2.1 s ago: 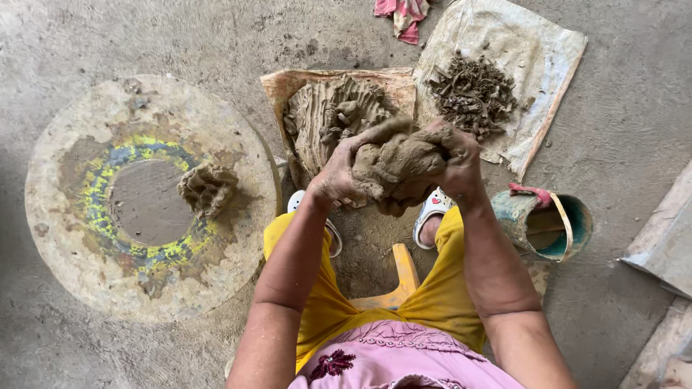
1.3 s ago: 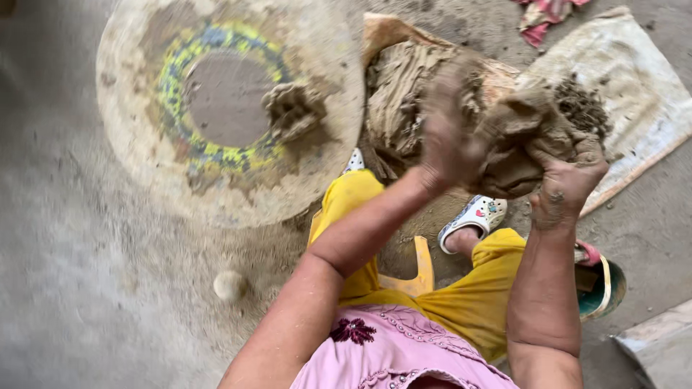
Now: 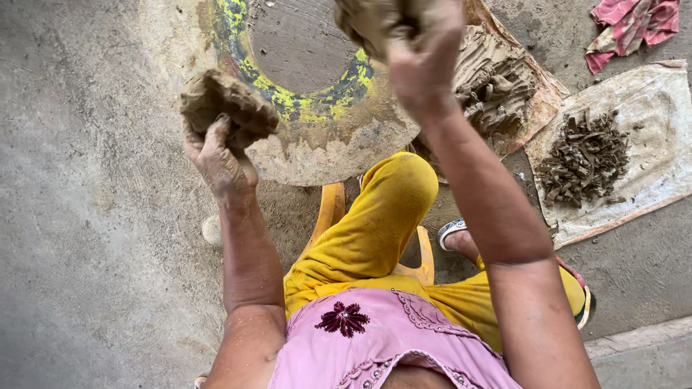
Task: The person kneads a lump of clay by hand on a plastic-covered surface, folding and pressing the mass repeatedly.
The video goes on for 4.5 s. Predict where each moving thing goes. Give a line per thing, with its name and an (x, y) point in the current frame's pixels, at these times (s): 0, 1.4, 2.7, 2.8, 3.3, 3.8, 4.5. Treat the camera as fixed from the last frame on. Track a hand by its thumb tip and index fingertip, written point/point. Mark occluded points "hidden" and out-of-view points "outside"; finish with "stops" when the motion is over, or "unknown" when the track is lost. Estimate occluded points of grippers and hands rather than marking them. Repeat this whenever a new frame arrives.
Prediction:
kneaded clay lump: (384, 22) (262, 89) stops
small clay lump: (227, 108) (309, 67) stops
large wet clay chunk: hidden hidden (417, 170) (416, 171) (408, 180) (431, 169) (433, 201)
left hand: (226, 119)/(207, 93) (516, 108)/(519, 43) (417, 151)/(389, 142) (397, 140)/(383, 144) (382, 140)/(378, 139) (422, 133)/(413, 132) (564, 189)/(551, 164)
right hand: (389, 25)/(394, 6) (506, 171)/(508, 171) (439, 146)/(441, 156) (439, 148)/(442, 158) (440, 153)/(446, 162) (450, 161)/(463, 169) (430, 198)/(451, 202)

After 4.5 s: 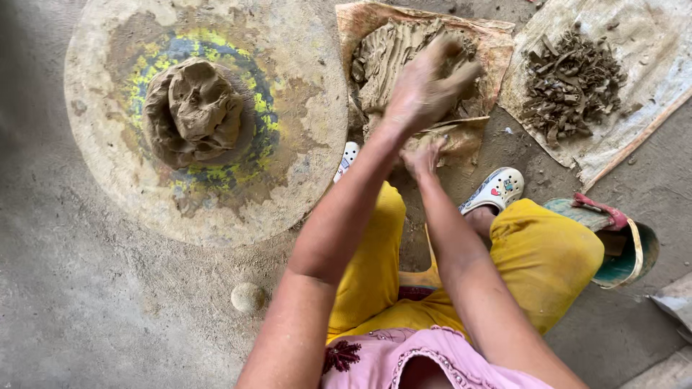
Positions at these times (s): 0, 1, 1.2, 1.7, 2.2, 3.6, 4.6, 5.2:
large wet clay chunk: (402, 149) (377, 138) (398, 149) (531, 135) (521, 89) (511, 90) (493, 101) (481, 67)
left hand: (475, 73)/(457, 55) (536, 120)/(532, 92) (540, 102)/(525, 75) (537, 102)/(519, 43) (534, 119)/(497, 30) (512, 98)/(504, 36) (504, 93)/(493, 70) (436, 47)/(438, 38)
right hand: (398, 148)/(420, 141) (380, 152)/(391, 142) (426, 158)/(428, 154) (534, 165)/(544, 105) (484, 106)/(518, 88) (491, 110)/(535, 79) (502, 115)/(525, 71) (485, 107)/(535, 57)

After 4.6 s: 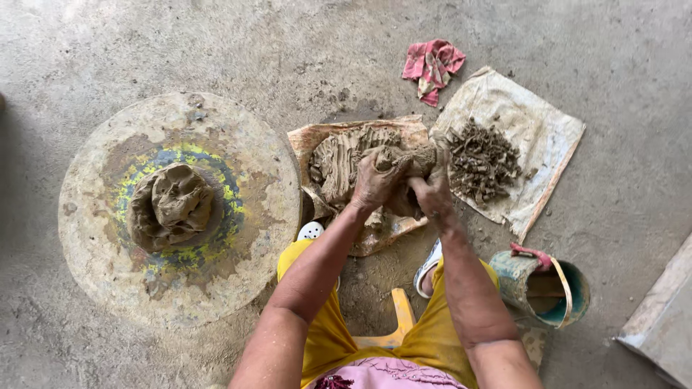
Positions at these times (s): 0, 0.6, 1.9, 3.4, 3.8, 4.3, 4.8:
large wet clay chunk: (404, 171) (394, 152) (406, 147) (418, 173) (389, 176) (376, 203) (376, 199)
left hand: (410, 165)/(401, 151) (364, 143)/(370, 139) (369, 152)/(359, 117) (399, 173)/(390, 119) (394, 161)/(389, 152) (379, 175)/(382, 160) (361, 173)/(366, 173)
right hand: (412, 179)/(419, 149) (393, 172)/(421, 140) (418, 163)/(452, 106) (426, 158)/(428, 154) (404, 189)/(402, 171) (408, 206)/(403, 181) (433, 181)/(431, 171)

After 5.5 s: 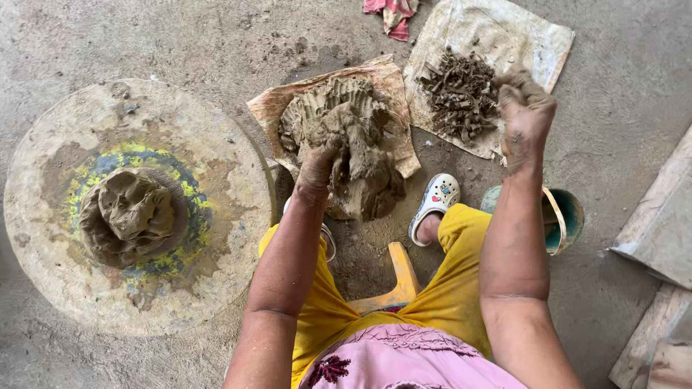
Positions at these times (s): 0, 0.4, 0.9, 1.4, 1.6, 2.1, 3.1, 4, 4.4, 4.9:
large wet clay chunk: (359, 164) (367, 138) (384, 137) (361, 134) (357, 127) (369, 128) (369, 131) (374, 141) (378, 133) (385, 152)
left hand: (340, 144)/(345, 137) (323, 120)/(336, 118) (335, 121)/(326, 89) (358, 116)/(356, 108) (325, 110)/(327, 105) (334, 114)/(333, 94) (322, 116)/(329, 114) (357, 118)/(357, 112) (355, 118)/(355, 108) (377, 150)/(363, 99)
right hand: (491, 91)/(488, 86) (372, 173)/(368, 157) (412, 134)/(420, 124) (376, 142)/(388, 111) (376, 152)/(409, 76) (403, 128)/(404, 102) (366, 159)/(398, 96) (402, 144)/(430, 77) (373, 147)/(382, 112) (406, 145)/(389, 125)

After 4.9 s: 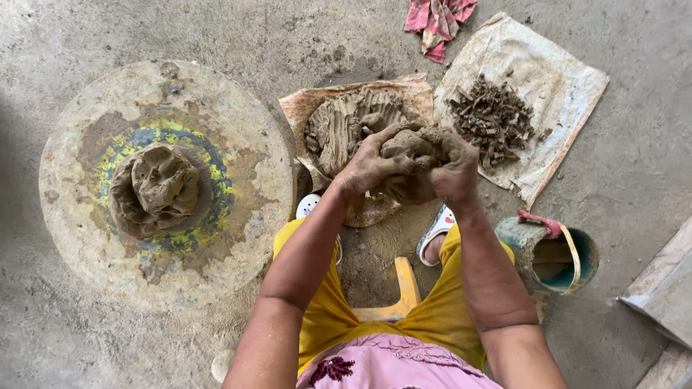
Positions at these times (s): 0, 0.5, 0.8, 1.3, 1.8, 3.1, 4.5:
large wet clay chunk: (415, 160) (403, 146) (414, 146) (432, 128) (434, 136) (410, 145) (417, 140)
left hand: (409, 156)/(401, 105) (384, 118)/(393, 119) (386, 117)/(397, 113) (433, 163)/(377, 87) (418, 141)/(398, 96) (370, 119)/(394, 114) (368, 127)/(383, 118)
right hand: (436, 156)/(424, 134) (419, 185)/(479, 102) (419, 151)/(439, 119) (446, 139)/(459, 132) (453, 146)/(471, 115) (426, 142)/(430, 124) (445, 150)/(454, 119)

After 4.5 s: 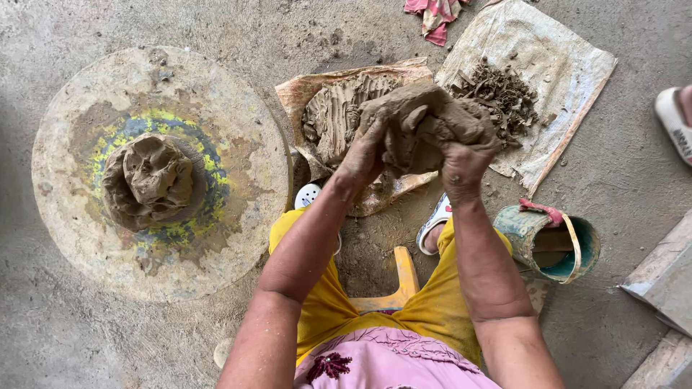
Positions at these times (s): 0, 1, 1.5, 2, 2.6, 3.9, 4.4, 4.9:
large wet clay chunk: (422, 130) (386, 124) (376, 122) (396, 116) (410, 135) (417, 145) (399, 137) (417, 125)
left hand: (371, 116)/(387, 107) (368, 101)/(368, 87) (350, 100)/(347, 86) (354, 105)/(372, 94) (396, 131)/(384, 82) (396, 134)/(380, 78) (383, 111)/(386, 103) (376, 114)/(379, 113)
right hand: (450, 141)/(460, 108) (476, 105)/(528, 44) (496, 97)/outside (394, 148)/(426, 122) (439, 138)/(434, 118) (426, 141)/(433, 120) (424, 159)/(482, 77) (437, 127)/(444, 107)

